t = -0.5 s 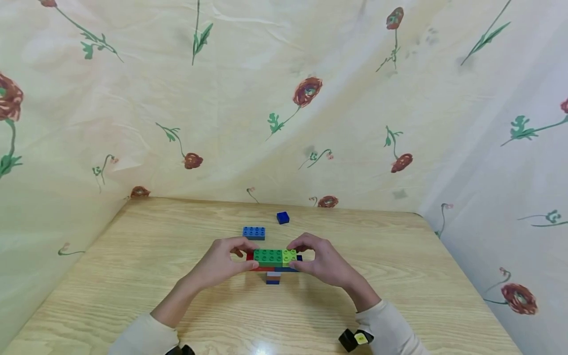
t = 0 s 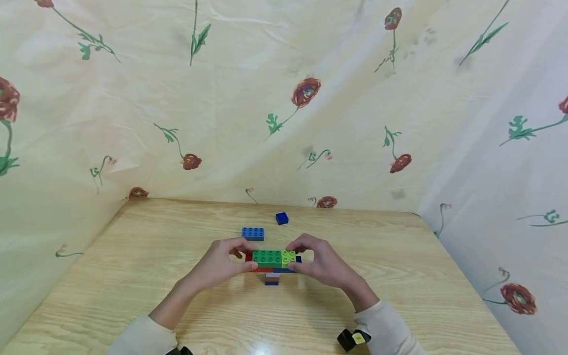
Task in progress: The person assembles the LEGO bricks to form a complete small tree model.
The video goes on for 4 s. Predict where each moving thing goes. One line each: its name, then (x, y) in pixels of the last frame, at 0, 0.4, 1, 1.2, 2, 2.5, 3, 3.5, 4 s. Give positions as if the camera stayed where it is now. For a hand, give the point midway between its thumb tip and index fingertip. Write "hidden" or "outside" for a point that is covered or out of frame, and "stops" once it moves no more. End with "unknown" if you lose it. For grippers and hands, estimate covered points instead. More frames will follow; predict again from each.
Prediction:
left hand: (268, 258) (268, 258) (266, 252) (260, 238) (259, 222) (257, 230) (257, 234) (254, 230) (261, 227)

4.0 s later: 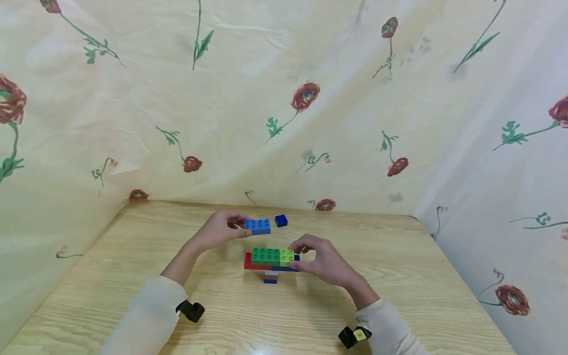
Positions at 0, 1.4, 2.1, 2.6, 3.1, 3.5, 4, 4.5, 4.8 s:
light blue 2x4 LEGO brick: (257, 227) (273, 250) stops
left hand: (261, 228) (276, 249) stops
right hand: (298, 258) (298, 257) (297, 255) (294, 251) (294, 251) (294, 250) (294, 252) (297, 244) (302, 227)

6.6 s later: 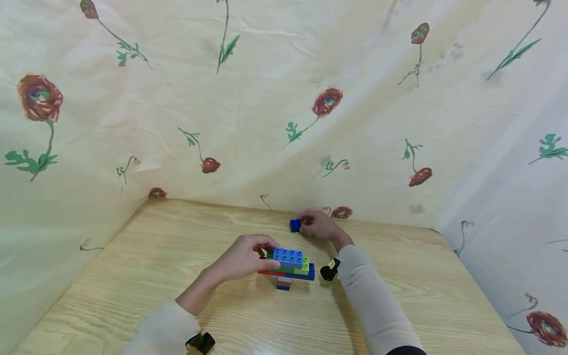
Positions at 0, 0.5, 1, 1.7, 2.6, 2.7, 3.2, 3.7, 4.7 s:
small dark blue LEGO brick: (296, 226) (300, 222) (301, 227) (296, 244) (290, 253) stops
right hand: (307, 224) (311, 222) (314, 227) (309, 245) (303, 253) stops

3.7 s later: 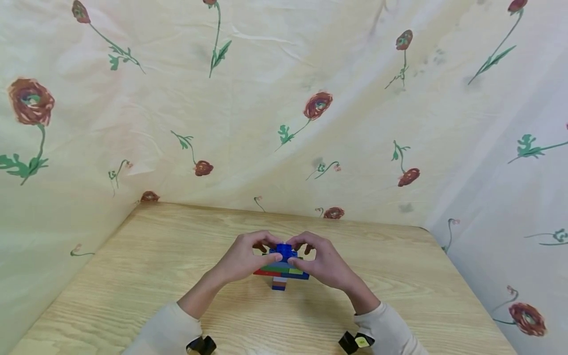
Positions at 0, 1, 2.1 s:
small lime green LEGO brick: (296, 271) (296, 271) (302, 253)
light blue 2x4 LEGO brick: (283, 264) (283, 264) (289, 245)
small dark blue LEGO brick: (284, 252) (284, 253) (289, 235)
multicolored LEGO tree model: (280, 274) (280, 275) (288, 261)
right hand: (296, 255) (297, 256) (309, 248)

